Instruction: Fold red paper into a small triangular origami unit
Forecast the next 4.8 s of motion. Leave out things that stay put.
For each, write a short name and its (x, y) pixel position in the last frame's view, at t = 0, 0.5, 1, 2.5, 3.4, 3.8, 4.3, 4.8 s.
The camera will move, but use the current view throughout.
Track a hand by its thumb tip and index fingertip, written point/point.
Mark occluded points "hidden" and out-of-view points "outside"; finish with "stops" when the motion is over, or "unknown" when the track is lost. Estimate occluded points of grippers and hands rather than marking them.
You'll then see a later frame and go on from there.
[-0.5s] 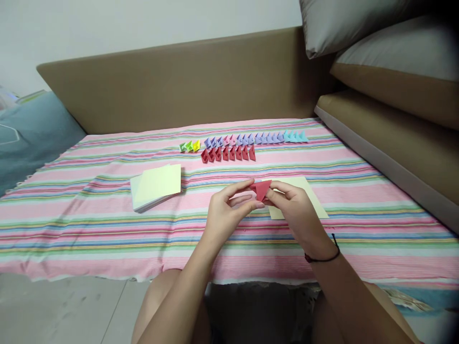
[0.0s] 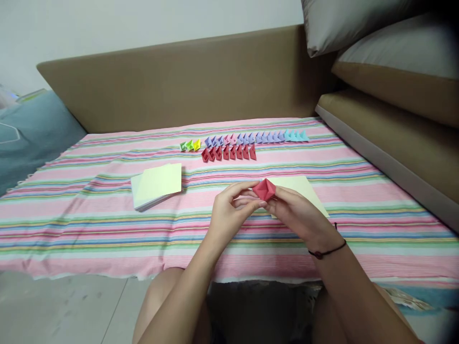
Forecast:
red folded origami paper: (264, 190) (253, 188) (258, 186) (260, 187) (254, 195) (257, 196) (258, 192) (264, 202)
left hand: (267, 203)/(260, 183) (251, 189)/(248, 187) (254, 188)/(253, 189) (258, 196)/(254, 186) (263, 202)/(252, 193) (261, 201)/(255, 196) (258, 200)/(251, 195) (264, 208)/(258, 198)
right hand: (266, 185)/(252, 189) (260, 188)/(254, 189) (257, 195)/(262, 181) (262, 193)/(260, 177) (259, 189)/(257, 192) (264, 192)/(263, 192) (269, 196)/(266, 189) (272, 206)/(270, 197)

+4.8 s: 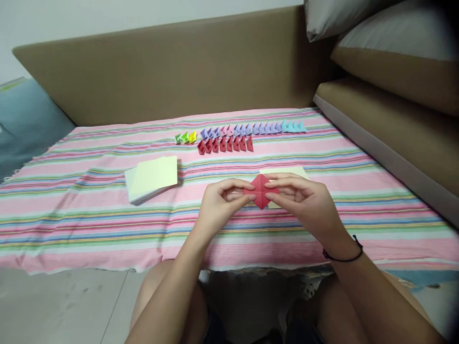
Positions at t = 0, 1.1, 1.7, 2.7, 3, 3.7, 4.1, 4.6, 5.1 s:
red folded origami paper: (260, 191) (270, 203) (274, 196) (262, 191) (265, 194) (274, 203) (268, 199) (268, 199) (261, 196)
left hand: (260, 197)/(254, 188) (267, 205)/(270, 201) (279, 211)/(270, 200) (259, 198)/(255, 184) (261, 193)/(261, 189) (275, 213)/(267, 208) (271, 204)/(264, 206) (275, 207)/(265, 204) (264, 197)/(261, 195)
right hand: (269, 195)/(267, 186) (287, 205)/(277, 202) (283, 195)/(280, 197) (269, 193)/(267, 191) (275, 189)/(267, 188) (281, 188)/(278, 185) (271, 206)/(268, 179) (277, 201)/(269, 181) (271, 205)/(267, 192)

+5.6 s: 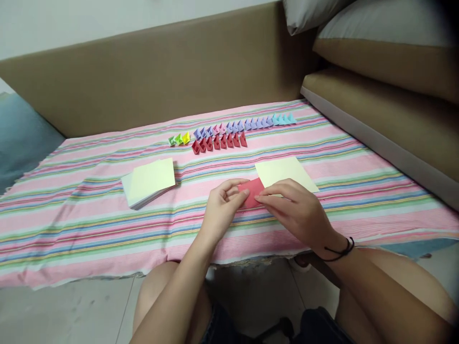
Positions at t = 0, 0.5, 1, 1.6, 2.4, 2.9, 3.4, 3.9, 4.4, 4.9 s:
red folded origami paper: (251, 192) (253, 217) (252, 217) (254, 217) (253, 216) (253, 217) (252, 217) (255, 216) (253, 211) (253, 204)
left hand: (251, 189)/(251, 182) (249, 214)/(248, 204) (250, 222)/(254, 216) (251, 220)/(256, 223) (256, 237)/(252, 226) (253, 233)/(254, 225) (255, 234)/(252, 224) (247, 219)/(255, 222) (252, 220)/(256, 216) (253, 203)/(250, 198)
right hand: (266, 203)/(256, 200) (260, 228)/(256, 227) (260, 228)/(255, 226) (259, 227)/(254, 219) (257, 228)/(257, 227) (258, 232)/(258, 224) (257, 232)/(257, 224) (260, 231)/(256, 221) (261, 221)/(256, 219) (259, 208)/(260, 207)

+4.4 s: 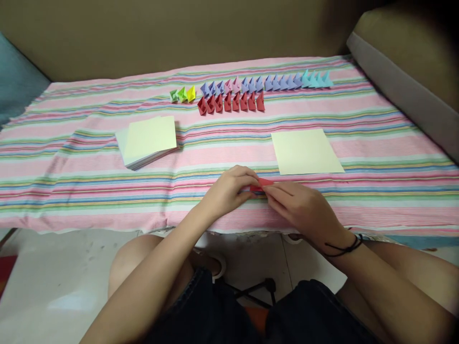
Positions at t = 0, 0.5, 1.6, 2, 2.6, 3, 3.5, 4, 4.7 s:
red folded origami paper: (261, 184) (265, 176) (268, 178) (270, 176) (260, 176) (260, 171) (265, 173) (281, 145) (263, 123)
left hand: (259, 193)/(264, 190) (267, 174)/(262, 168) (265, 189)/(274, 169) (266, 189)/(271, 161) (255, 157)/(268, 170) (262, 173)/(268, 163) (262, 171)/(260, 161) (266, 144)/(263, 140) (262, 128)/(257, 128)
right hand: (270, 196)/(263, 193) (273, 180)/(273, 179) (274, 181)/(274, 179) (277, 179)/(278, 176) (277, 190)/(264, 184) (276, 190)/(266, 184) (270, 182)/(272, 173) (280, 157)/(284, 161) (270, 142)/(264, 132)

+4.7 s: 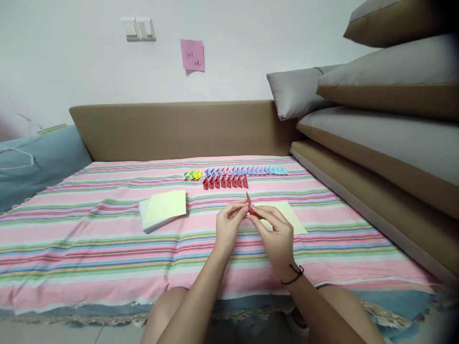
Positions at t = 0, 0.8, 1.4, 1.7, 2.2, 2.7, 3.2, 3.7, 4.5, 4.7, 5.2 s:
red folded origami paper: (250, 204) (258, 216) (263, 219) (260, 222) (258, 224) (260, 228) (263, 225) (263, 225) (263, 226) (264, 227) (269, 226)
left hand: (249, 207)/(247, 206) (255, 217)/(262, 220) (258, 220)/(268, 220) (254, 217)/(267, 220) (257, 223)/(266, 224) (257, 229)/(266, 218) (261, 229)/(267, 217) (260, 221)/(269, 219) (262, 227)/(263, 222) (262, 227)/(264, 223) (269, 231)/(266, 227)
right hand: (254, 215)/(250, 209) (263, 227)/(259, 220) (268, 229)/(266, 230) (264, 237)/(259, 231) (262, 241)/(261, 228) (262, 242)/(262, 230) (268, 236)/(265, 230) (275, 230)/(270, 223) (270, 234)/(268, 222) (272, 233)/(269, 222) (279, 231)/(273, 222)

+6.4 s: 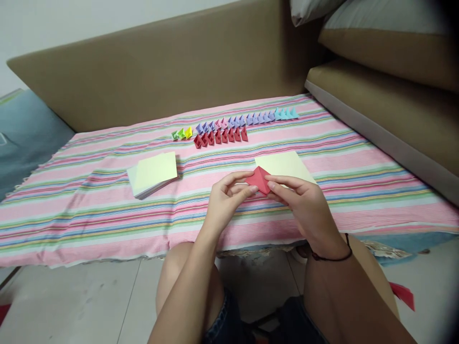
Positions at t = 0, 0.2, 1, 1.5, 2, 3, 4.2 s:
left hand: (259, 189)/(254, 174) (258, 190)/(253, 172) (252, 186)/(251, 169) (251, 186)/(248, 174) (247, 185)/(251, 183) (251, 184)/(252, 184) (252, 186)/(256, 183)
right hand: (269, 182)/(266, 178) (270, 183)/(268, 177) (267, 182)/(265, 177) (258, 187)/(258, 184) (258, 186)/(260, 183) stops

